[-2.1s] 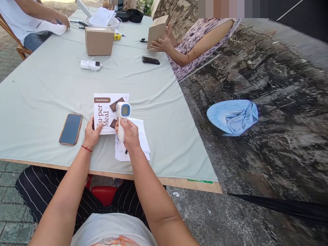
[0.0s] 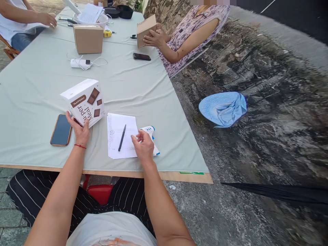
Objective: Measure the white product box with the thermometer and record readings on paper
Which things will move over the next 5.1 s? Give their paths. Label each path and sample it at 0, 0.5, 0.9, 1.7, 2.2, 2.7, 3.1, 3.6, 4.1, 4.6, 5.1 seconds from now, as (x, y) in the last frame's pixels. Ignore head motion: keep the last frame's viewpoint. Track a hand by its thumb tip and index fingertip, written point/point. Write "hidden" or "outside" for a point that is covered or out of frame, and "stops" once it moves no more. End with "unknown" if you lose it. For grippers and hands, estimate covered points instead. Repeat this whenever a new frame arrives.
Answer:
white Super Meal product box: (84, 104) (95, 104) stops
black pen: (122, 138) (128, 138) (134, 147) (133, 146) (128, 146) stops
left hand: (89, 120)/(66, 111) (92, 120)/(78, 110) (87, 121)/(84, 119) (112, 148)/(113, 135) stops
right hand: (133, 135)/(137, 130) (129, 134)/(128, 125) (125, 139)/(125, 135) (119, 143)/(119, 143) (116, 145)/(116, 146) stops

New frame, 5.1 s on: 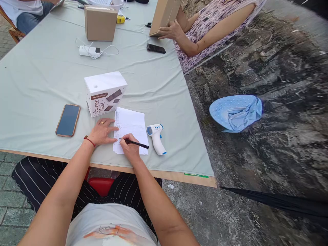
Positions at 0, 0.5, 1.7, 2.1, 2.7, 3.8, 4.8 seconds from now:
white Super Meal product box: (105, 94) (105, 94) (99, 97) (111, 105) stops
white and blue infrared thermometer: (156, 138) (156, 138) (156, 138) (157, 134) (154, 128) (118, 130) (129, 136)
left hand: (116, 140)/(118, 130) (112, 129)/(109, 128) (98, 113)/(94, 107) (101, 114)/(98, 106) stops
right hand: (123, 140)/(123, 141) (129, 135)/(130, 128) (132, 131)/(132, 125) (143, 136)/(148, 129) (144, 136)/(145, 132) (113, 134)/(114, 133) (126, 139)/(124, 139)

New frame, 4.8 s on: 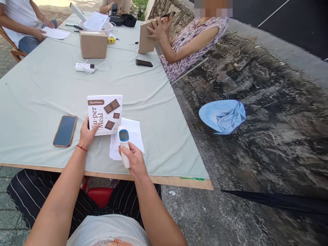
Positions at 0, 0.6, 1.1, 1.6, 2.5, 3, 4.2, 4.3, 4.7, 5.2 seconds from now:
white Super Meal product box: (105, 115) (106, 114) (86, 104) (89, 105) (95, 107) stops
white and blue infrared thermometer: (124, 143) (145, 142) (153, 138) (153, 138) (154, 143) stops
black pen: (129, 148) (129, 148) (129, 148) (129, 148) (141, 150) (136, 145) (135, 143) (135, 143) (136, 147) (134, 150)
white paper sheets: (129, 137) (129, 137) (129, 137) (129, 137) (129, 137) (129, 137) (121, 137) (120, 136) (121, 138) (123, 138)
left hand: (99, 124)/(95, 117) (101, 125)/(94, 117) (90, 121)/(75, 113) unknown
right hand: (121, 146)/(120, 147) (141, 145)/(138, 144) (148, 143)/(158, 138) (148, 142)/(152, 136) (132, 145)/(132, 138) (132, 142)/(134, 137) (127, 142)/(132, 137) (127, 142)/(132, 136) (132, 143)/(134, 136) (118, 145)/(118, 145)

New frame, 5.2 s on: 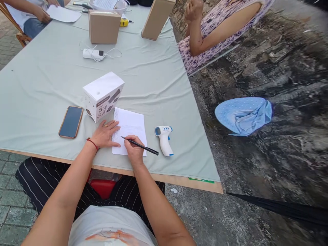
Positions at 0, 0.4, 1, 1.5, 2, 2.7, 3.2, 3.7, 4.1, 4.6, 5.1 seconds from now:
black pen: (140, 146) (135, 145) stops

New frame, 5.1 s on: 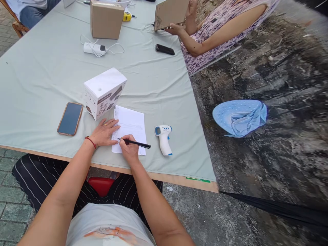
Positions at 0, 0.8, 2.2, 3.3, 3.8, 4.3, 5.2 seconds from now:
white Super Meal product box: (105, 93) (105, 93) (115, 104) (115, 104) (95, 92) (98, 93) (103, 94)
white and blue infrared thermometer: (163, 139) (163, 139) (121, 132) (118, 131) (145, 141) (154, 133) (158, 140)
left hand: (117, 142)/(120, 128) (114, 132)/(112, 130) (99, 114)/(97, 104) (102, 114)/(98, 105) (96, 112)/(79, 99) unknown
right hand: (121, 140)/(122, 141) (125, 137)/(124, 136) (118, 135)/(117, 136) (114, 134)/(115, 134) (140, 141)/(137, 141) (147, 138)/(156, 134) (136, 133)/(135, 128)

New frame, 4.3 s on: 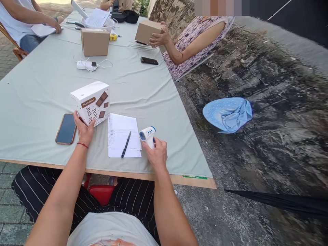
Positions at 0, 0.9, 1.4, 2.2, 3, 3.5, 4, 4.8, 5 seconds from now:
right hand: (143, 142)/(151, 138) (131, 138)/(130, 133) (127, 143)/(123, 141) (117, 146)/(116, 146) stops

